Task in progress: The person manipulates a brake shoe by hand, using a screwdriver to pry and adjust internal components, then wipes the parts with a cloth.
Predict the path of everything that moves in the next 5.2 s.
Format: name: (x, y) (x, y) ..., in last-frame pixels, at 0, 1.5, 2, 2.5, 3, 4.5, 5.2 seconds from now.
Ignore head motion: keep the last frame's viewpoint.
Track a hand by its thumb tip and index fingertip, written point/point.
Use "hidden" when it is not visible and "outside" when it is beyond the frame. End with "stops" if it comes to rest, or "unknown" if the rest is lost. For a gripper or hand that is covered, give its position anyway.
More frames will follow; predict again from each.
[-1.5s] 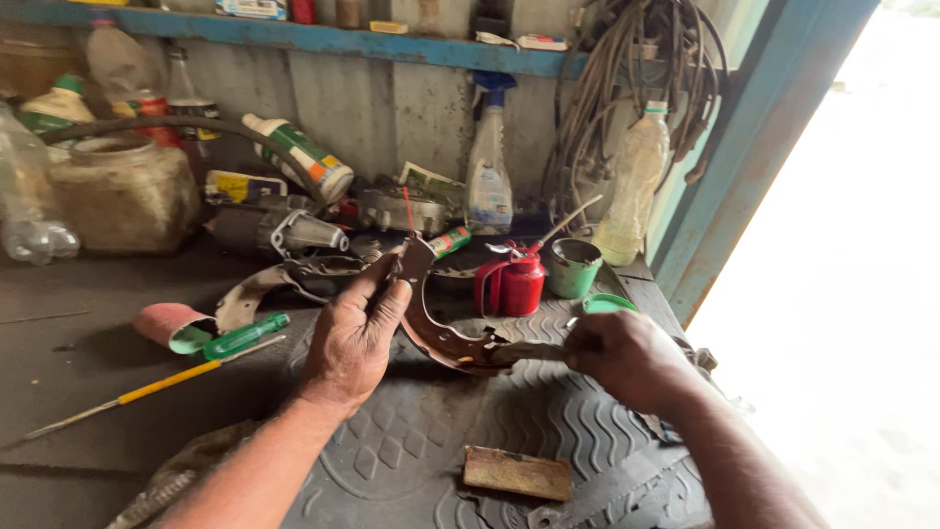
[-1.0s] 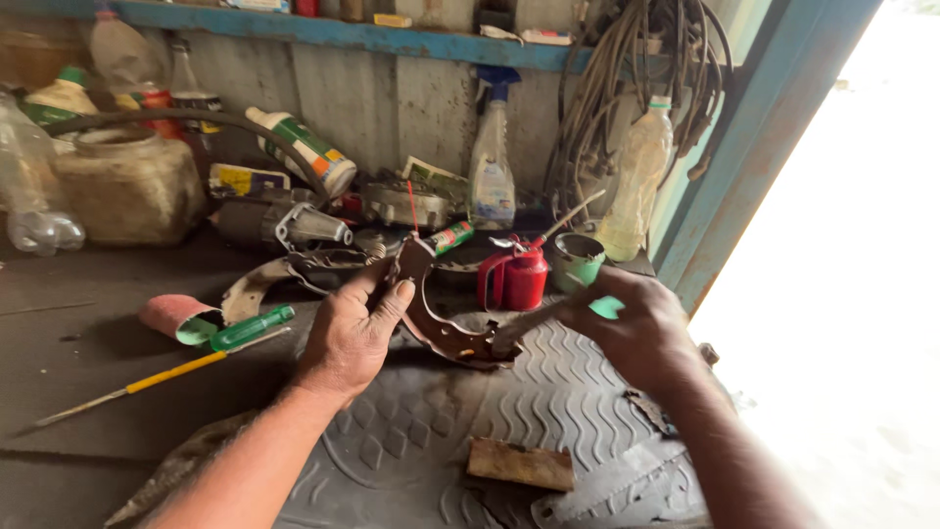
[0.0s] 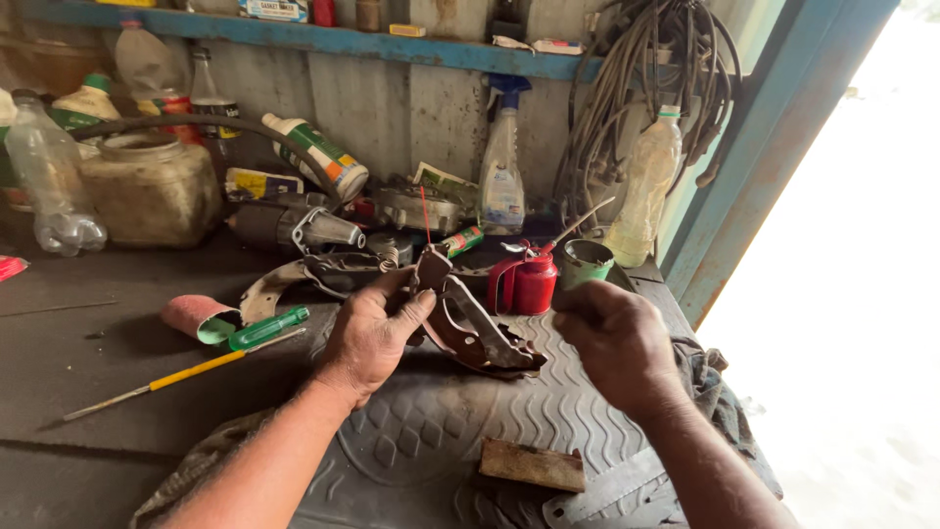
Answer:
rusty brake shoe with lever: (460, 335) (489, 335) (490, 343) (468, 315) (457, 316) (475, 326) (447, 315)
dark cloth rag: (708, 389) (667, 386) (674, 335) (679, 325) (638, 353) (708, 361) (708, 361)
left hand: (433, 294)/(436, 276) (457, 358)/(449, 311) (442, 331)/(440, 326) (420, 298)/(408, 310) (410, 300)/(400, 311) (471, 321)/(452, 297) (401, 309)/(414, 303)
right hand: (558, 317)/(562, 303) (666, 363)/(666, 336) (695, 297)/(687, 287) (715, 286)/(711, 265) (644, 318)/(646, 302) (490, 341)/(476, 353) (585, 355)/(575, 358)

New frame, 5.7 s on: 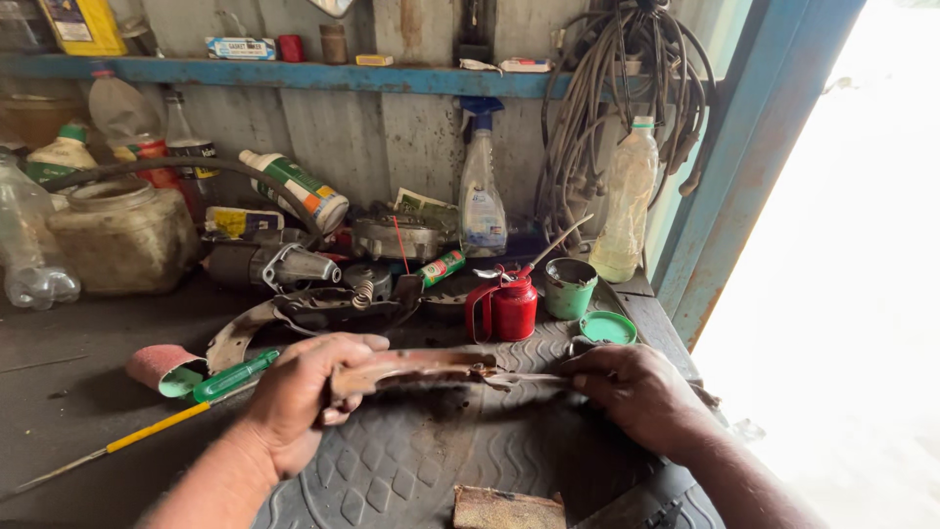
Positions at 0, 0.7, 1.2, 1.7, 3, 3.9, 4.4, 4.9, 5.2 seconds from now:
rusty brake shoe with lever: (419, 366) (398, 395) (395, 392) (399, 389) (460, 330) (431, 304) (435, 305) (443, 309) (455, 311)
left hand: (358, 348)/(383, 347) (354, 324)/(353, 352) (355, 321)/(355, 344) (359, 317)/(369, 329) (460, 312)/(462, 286) (419, 286)/(428, 293) (422, 284)/(434, 284) (436, 291)/(443, 293) (449, 297)/(453, 289)
right hand: (578, 386)/(564, 366) (557, 400)/(542, 384) (550, 409)/(537, 383) (541, 411)/(537, 384) (538, 406)/(535, 378) (480, 394)/(518, 415) (480, 383)/(527, 408) (480, 397)/(502, 405) (476, 406)/(506, 412)

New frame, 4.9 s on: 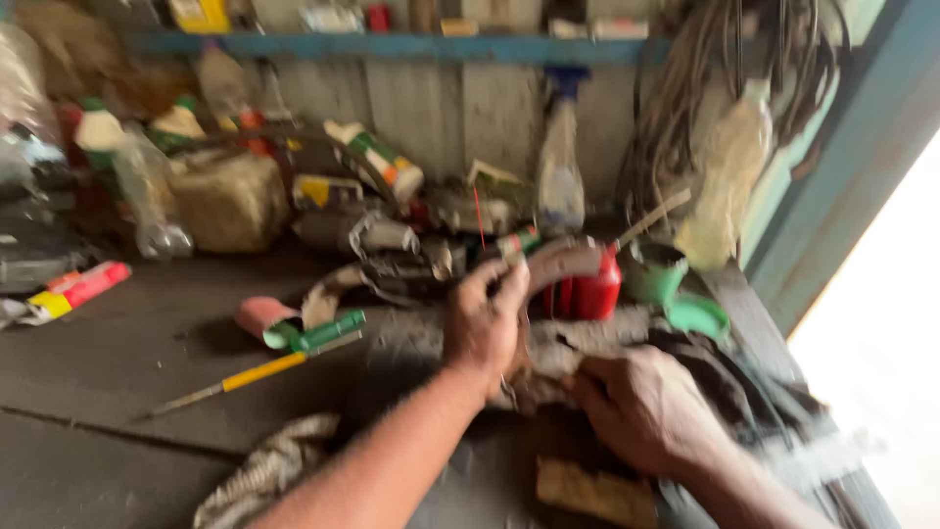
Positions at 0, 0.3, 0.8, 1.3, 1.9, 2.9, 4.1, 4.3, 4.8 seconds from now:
rusty brake shoe with lever: (529, 287) (543, 289) (537, 275) (558, 307) (503, 283) (547, 289) (546, 309) (505, 296) (516, 298)
left hand: (523, 267)/(526, 271) (537, 274)/(539, 267) (526, 266)/(538, 267) (556, 283)/(565, 284) (485, 247)/(504, 251) (533, 267)/(551, 266) (537, 287)/(553, 278) (471, 259)/(484, 266) (489, 257)/(497, 258)
right hand: (566, 378)/(587, 388) (562, 386)/(592, 396) (565, 385)/(599, 393) (565, 386)/(596, 393) (569, 361)/(604, 379) (569, 383)/(604, 393) (581, 385)/(608, 390) (603, 339)/(620, 364) (620, 332)/(646, 365)

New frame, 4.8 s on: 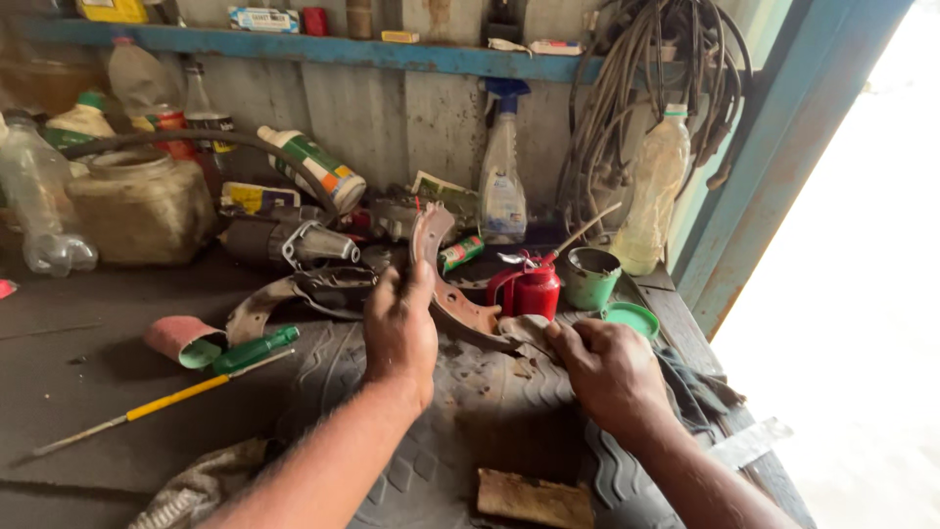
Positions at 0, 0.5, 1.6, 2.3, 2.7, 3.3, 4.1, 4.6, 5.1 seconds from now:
rusty brake shoe with lever: (448, 304) (439, 300) (470, 306) (466, 365) (477, 368) (480, 364) (489, 374) (487, 370) (485, 358)
left hand: (420, 263)/(430, 263) (414, 263)/(419, 250) (425, 331)/(479, 268) (469, 316)/(490, 323) (481, 320)/(506, 327) (478, 317)/(499, 329) (495, 328)/(518, 326) (498, 322)/(520, 318) (489, 314)/(517, 312)
right hand: (548, 335)/(572, 366) (543, 333)/(564, 355) (560, 337)/(571, 318) (513, 372)/(509, 362) (510, 360)/(502, 366) (548, 358)/(549, 365) (510, 374)/(511, 372) (516, 370)/(516, 372) (530, 357)/(530, 366)

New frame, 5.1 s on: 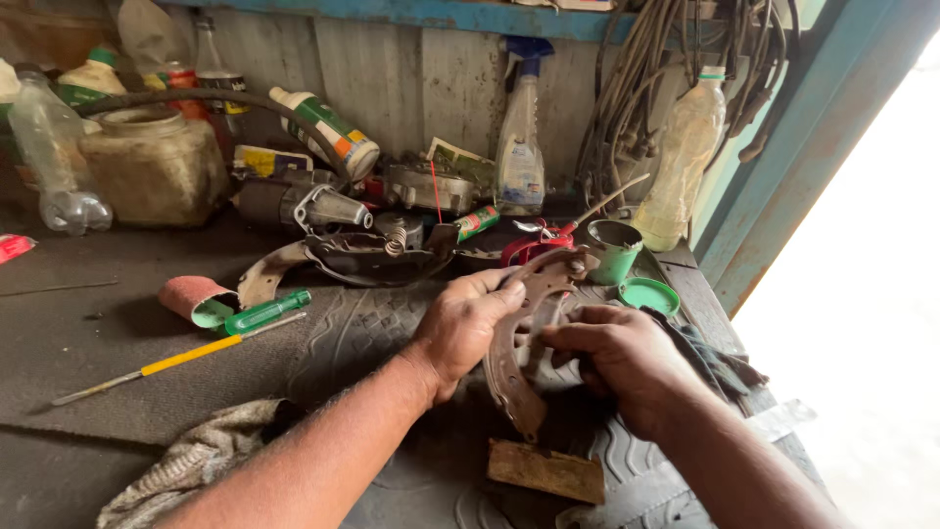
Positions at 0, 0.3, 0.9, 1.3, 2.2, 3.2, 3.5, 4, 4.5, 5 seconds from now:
rusty brake shoe with lever: (508, 331) (499, 334) (489, 320) (496, 328) (507, 333) (522, 332) (522, 337) (514, 338) (520, 328) (521, 343)
left hand: (515, 286)/(543, 286) (509, 287)/(532, 284) (492, 278)/(512, 271) (500, 282)/(523, 272) (514, 282)/(545, 270) (522, 295)/(538, 295) (525, 293)/(549, 291) (522, 288)/(542, 287) (525, 288)/(543, 284) (525, 305)/(548, 289)
right hand: (556, 332)/(555, 341) (540, 339)/(534, 345) (598, 309)/(590, 317) (519, 342)/(509, 339) (522, 340)/(515, 321) (596, 318)/(592, 295) (556, 325)/(553, 307) (579, 323)/(573, 313) (562, 333)/(559, 322) (549, 345)/(546, 341)

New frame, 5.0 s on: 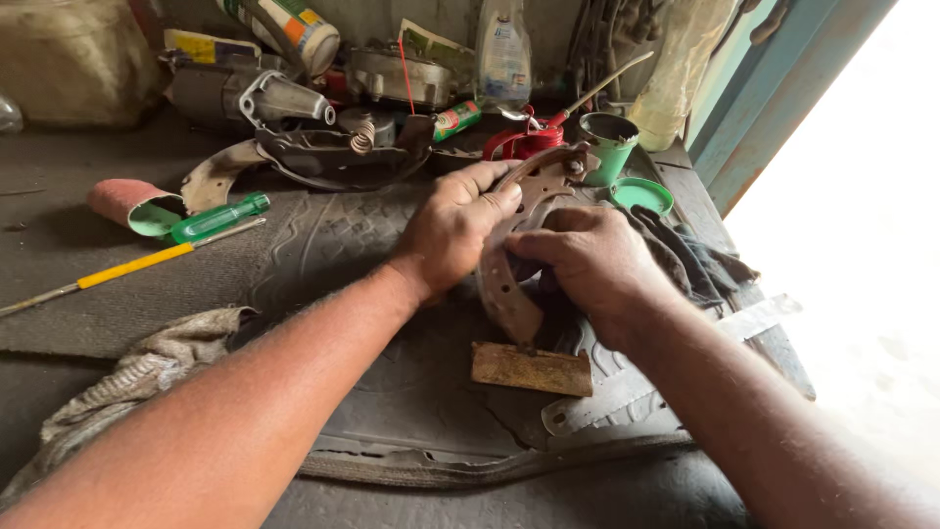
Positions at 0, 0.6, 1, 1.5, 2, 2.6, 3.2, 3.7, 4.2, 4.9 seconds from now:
rusty brake shoe with lever: (502, 238) (488, 220) (492, 228) (482, 216) (487, 222) (495, 233) (493, 227) (486, 217) (489, 218) (493, 223)
left hand: (508, 193)/(534, 177) (488, 167)/(512, 158) (500, 177)/(523, 166) (481, 169)/(504, 155) (487, 174)/(508, 157) (501, 186)/(523, 166) (499, 177)/(515, 163) (486, 167)/(504, 153) (488, 169)/(511, 152) (495, 171)/(519, 158)
right hand: (533, 239)/(530, 236) (573, 190)/(566, 202) (544, 211)/(538, 225) (585, 187)/(570, 196) (580, 197)/(566, 204) (520, 223)/(512, 236) (499, 231)/(506, 271) (571, 199)/(559, 207) (531, 213)/(523, 227) (514, 221)/(508, 241)

